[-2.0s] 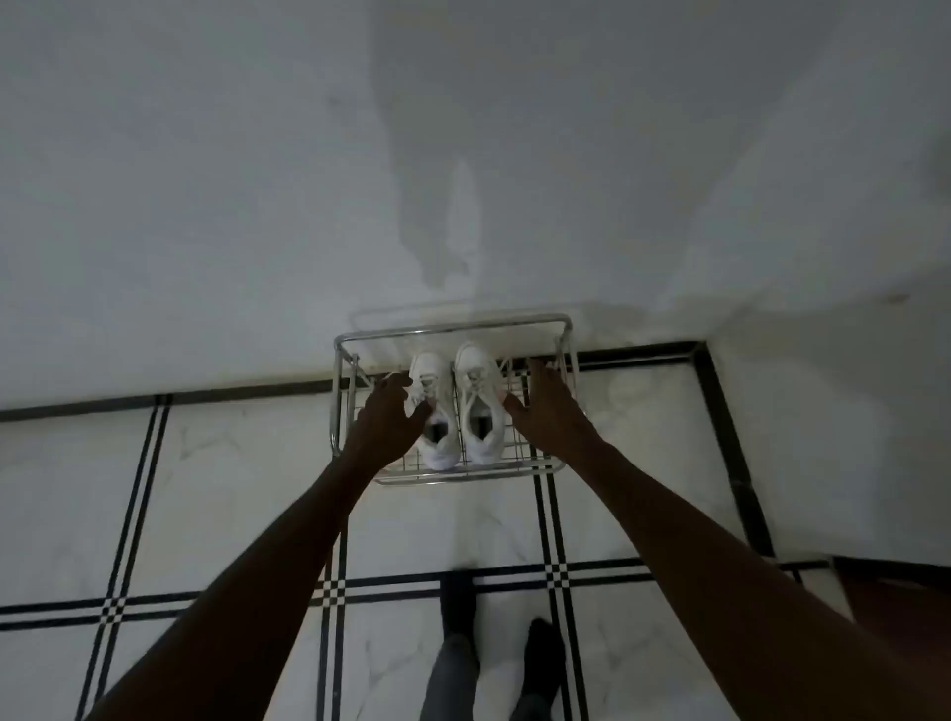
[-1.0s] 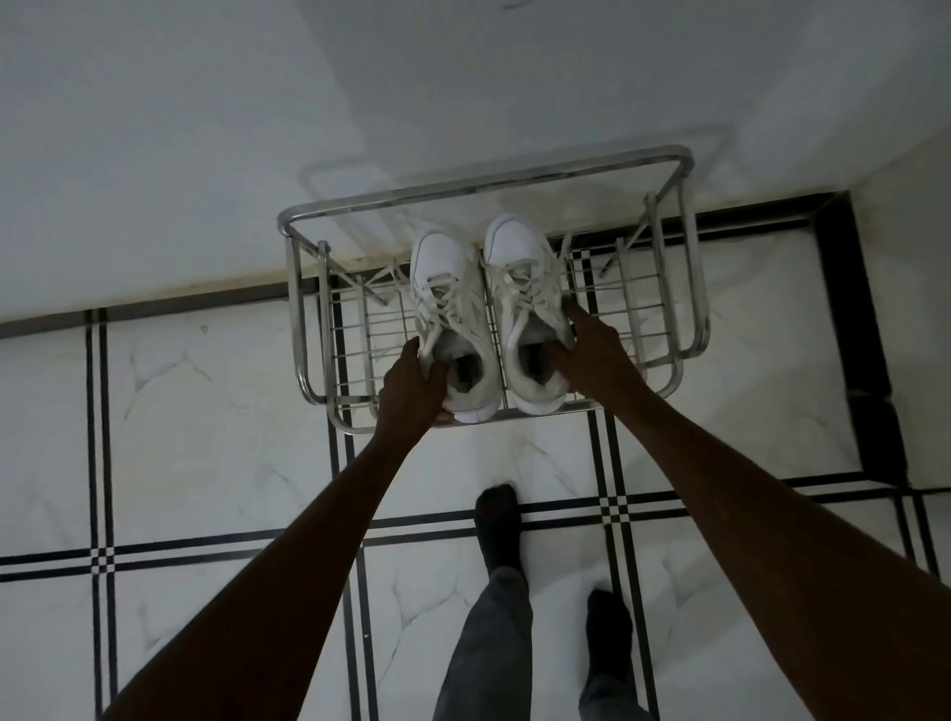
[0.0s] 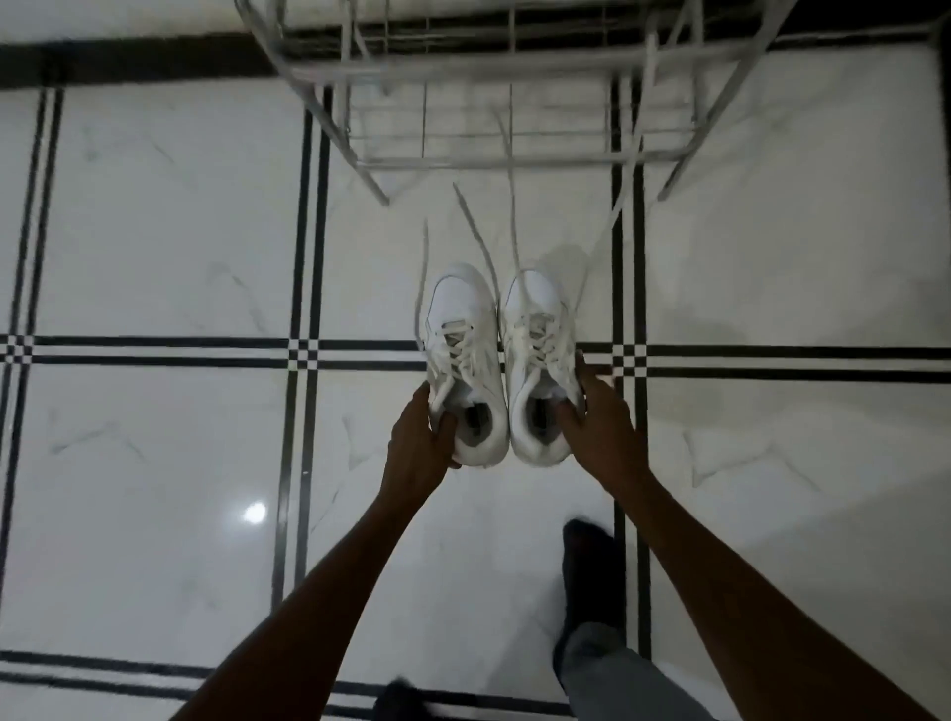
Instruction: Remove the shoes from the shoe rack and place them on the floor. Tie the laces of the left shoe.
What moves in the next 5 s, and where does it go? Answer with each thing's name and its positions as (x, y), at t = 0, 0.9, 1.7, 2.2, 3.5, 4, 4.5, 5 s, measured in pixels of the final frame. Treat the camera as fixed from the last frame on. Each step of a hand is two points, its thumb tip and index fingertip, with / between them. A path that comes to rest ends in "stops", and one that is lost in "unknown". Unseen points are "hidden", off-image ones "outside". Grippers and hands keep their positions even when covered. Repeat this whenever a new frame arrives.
white sneaker: (465, 366) (464, 402) (452, 419) (446, 424) (434, 445) (437, 433) (436, 433) (444, 423)
left hand: (449, 416)/(448, 398) (453, 400)/(450, 387) (418, 402)/(416, 399) (438, 407)/(433, 407) (407, 371)/(422, 375) (419, 378)/(429, 387) (420, 378)/(430, 376) (345, 397)/(350, 396)
right hand: (560, 398)/(572, 355) (475, 403)/(483, 399) (470, 391)/(469, 392) (448, 406)/(455, 404) (421, 405)/(412, 407) (445, 394)/(442, 391) (433, 396)/(448, 390) (485, 387)/(487, 400)

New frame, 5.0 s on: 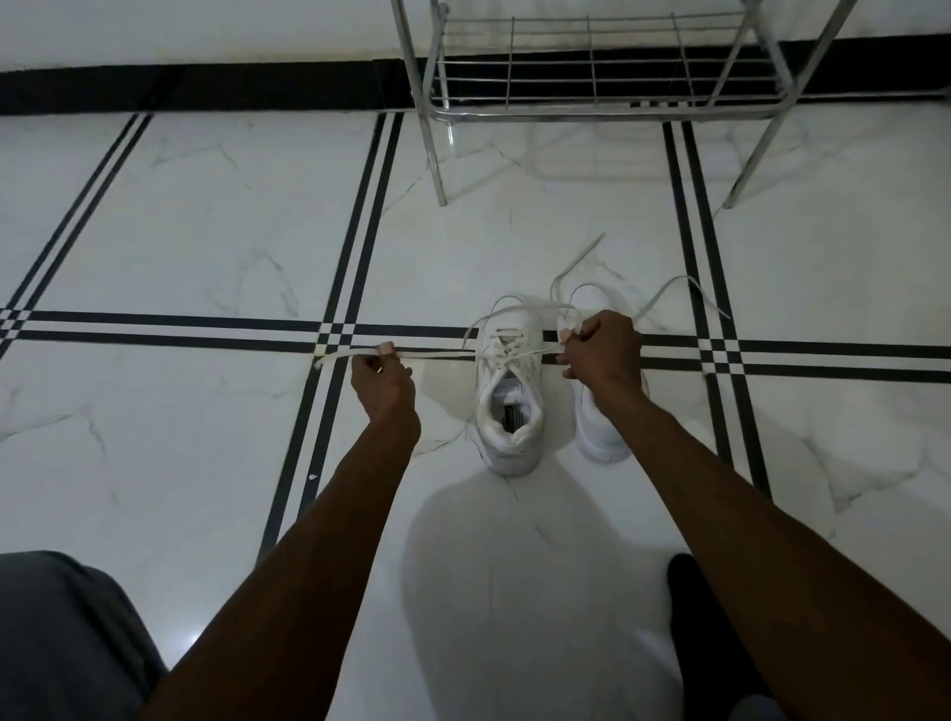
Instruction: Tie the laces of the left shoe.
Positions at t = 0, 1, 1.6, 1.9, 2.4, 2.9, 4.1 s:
left hand: (386, 346)/(392, 349) (492, 368)/(488, 374) (446, 364)/(473, 365) (434, 386)/(462, 382) (442, 381)/(464, 388) (470, 313)/(483, 340) (502, 348)/(486, 317)
right hand: (565, 339)/(572, 345) (532, 363)/(529, 377) (546, 372)/(546, 388) (555, 373)/(549, 381) (560, 373)/(559, 378) (539, 302)/(529, 333) (504, 331)/(506, 335)

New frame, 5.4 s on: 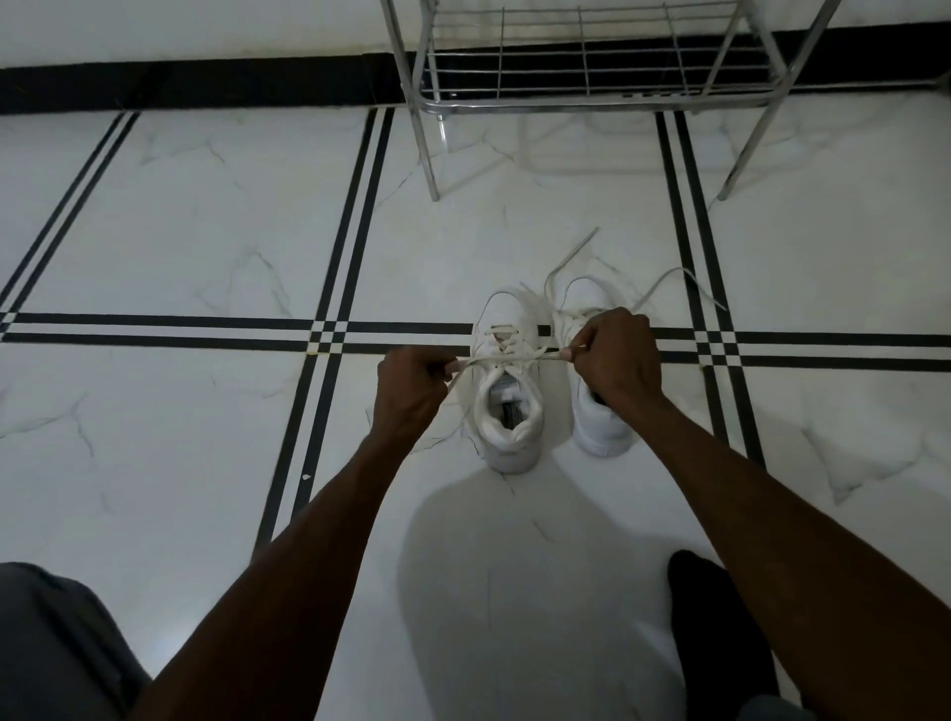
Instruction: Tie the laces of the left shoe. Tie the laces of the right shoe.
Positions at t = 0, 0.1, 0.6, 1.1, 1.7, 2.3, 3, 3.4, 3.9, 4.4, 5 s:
white sneaker: (507, 381) (507, 383) (507, 381) (505, 383) (505, 383) (504, 382) (483, 377) (472, 375) (483, 363) stops
white sneaker: (596, 367) (596, 367) (596, 367) (596, 367) (596, 367) (596, 367) (596, 367) (596, 367) (621, 362) (609, 366) (596, 377)
left hand: (444, 368)/(458, 372) (442, 372)/(455, 378) (449, 364)/(452, 365) (430, 370)/(437, 371) (476, 371)/(482, 357) (446, 371)/(464, 370) (451, 343)/(467, 357) (445, 329)/(441, 333) (614, 343)/(594, 341) (593, 341)/(582, 342) (557, 343)/(553, 341)
right hand: (558, 357)/(574, 356) (563, 358)/(578, 356) (576, 342)/(575, 345) (583, 343)/(590, 351) (547, 365)/(519, 349) (555, 366)/(553, 383) (507, 365)/(501, 360) (517, 360)/(509, 351) (626, 346)/(640, 342) (591, 340)/(598, 340) (619, 331)/(624, 339)

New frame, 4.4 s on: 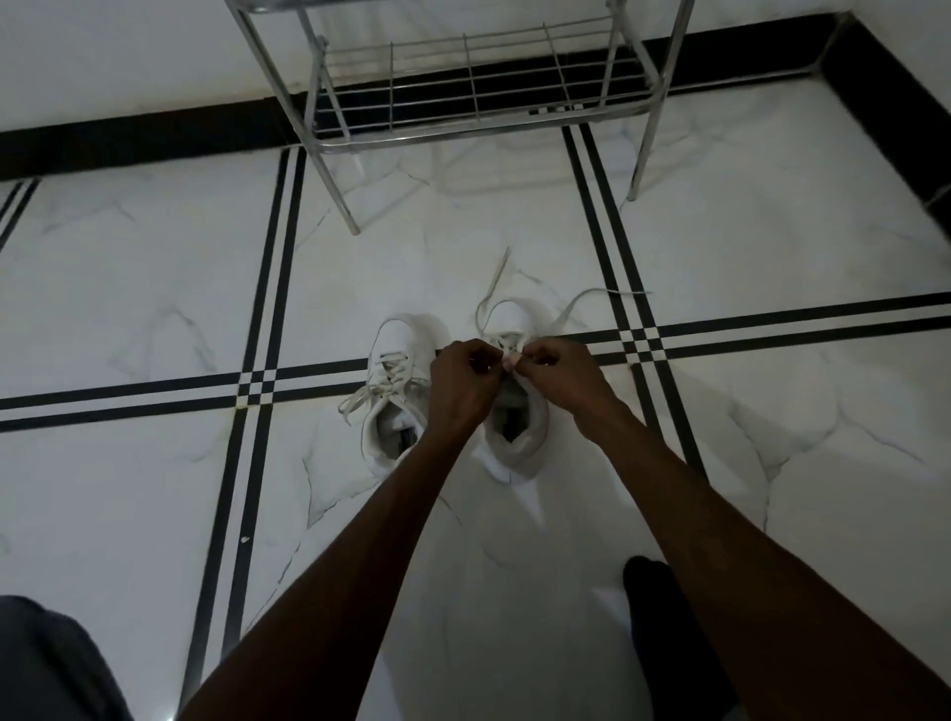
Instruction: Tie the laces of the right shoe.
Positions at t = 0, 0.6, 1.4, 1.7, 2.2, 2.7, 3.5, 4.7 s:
white sneaker: (514, 388) (504, 400) (494, 405) stops
left hand: (511, 359)/(502, 361) (475, 366)/(472, 365) (483, 319)/(494, 355) (486, 323)/(503, 349) (465, 314)/(459, 316) (393, 381)/(386, 372) (454, 380)/(477, 372) (469, 362)/(477, 391)
right hand: (508, 359)/(517, 357) (535, 345)/(542, 352) (486, 350)/(503, 370) (510, 355)/(511, 350) (496, 349)/(506, 344) (565, 371)/(560, 378) (532, 376)/(530, 384) (532, 325)/(522, 341)

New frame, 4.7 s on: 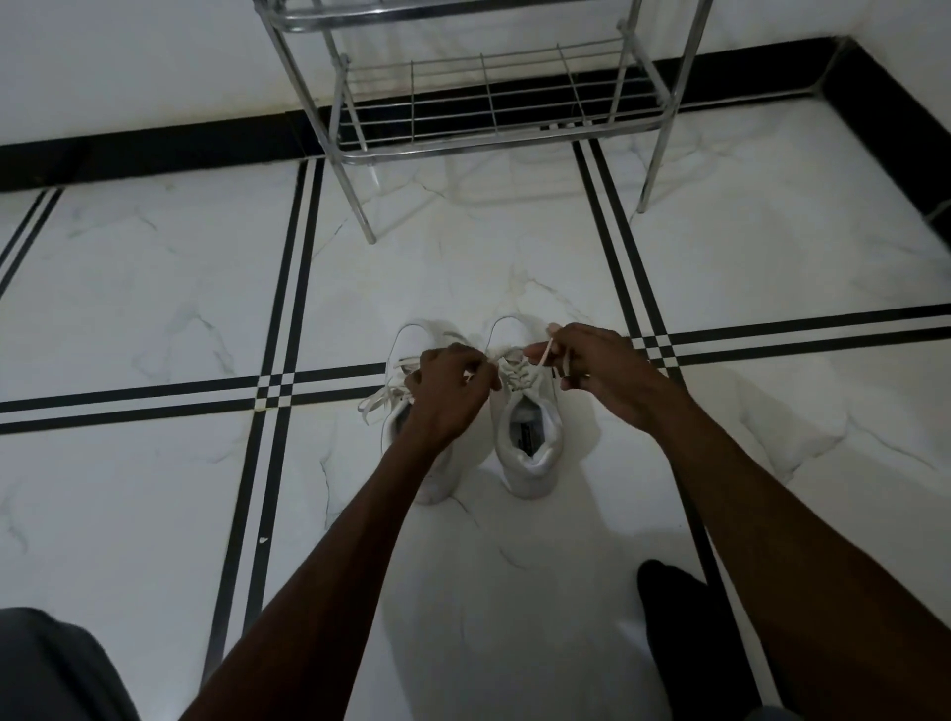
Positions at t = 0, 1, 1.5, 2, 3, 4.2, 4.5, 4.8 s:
left hand: (491, 364)/(498, 393) (499, 351)/(515, 337) (510, 362)/(500, 316) (503, 360)/(504, 341) (452, 389)/(464, 381) (442, 377)/(445, 389) (431, 392)/(443, 405) (472, 397)/(475, 356)
right hand: (552, 329)/(542, 345) (527, 346)/(532, 341) (516, 344)/(517, 343) (525, 367)/(529, 360) (574, 373)/(590, 377) (594, 376)/(603, 377) (597, 385)/(604, 383) (569, 393)/(556, 342)

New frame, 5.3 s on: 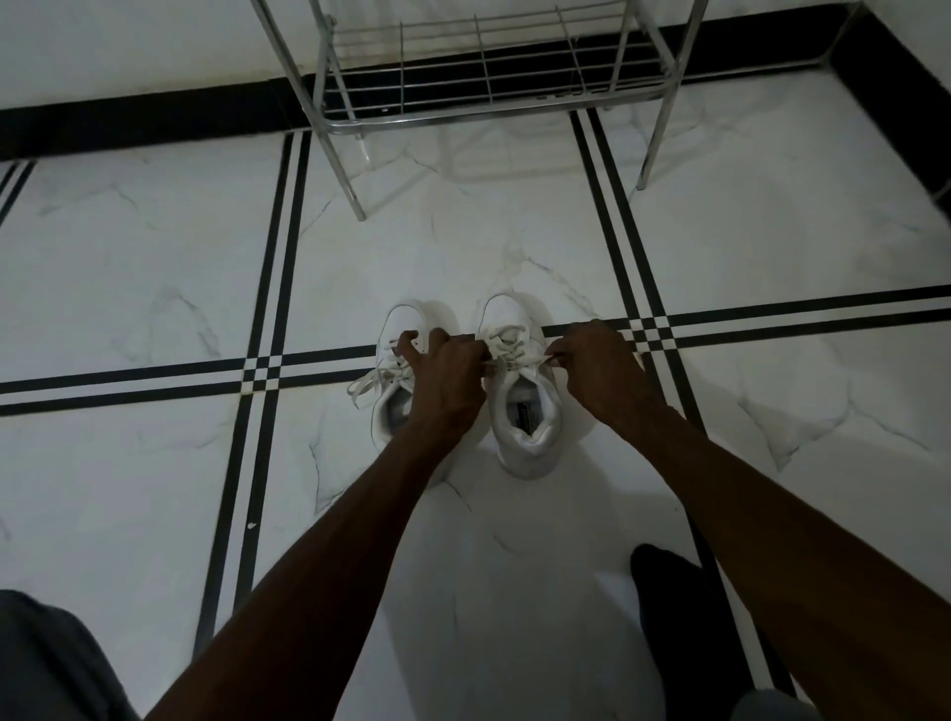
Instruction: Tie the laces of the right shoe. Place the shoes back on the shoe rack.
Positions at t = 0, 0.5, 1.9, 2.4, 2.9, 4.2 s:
white sneaker: (404, 388) (404, 388) (424, 280) outside outside outside
white sneaker: (519, 385) (520, 385) (502, 292) outside outside outside
left hand: (463, 377)/(480, 374) (459, 382)/(476, 382) (421, 329)/(402, 322) outside outside outside
right hand: (565, 367)/(551, 369) (565, 370)/(556, 372) (519, 313)/(530, 289) outside outside outside

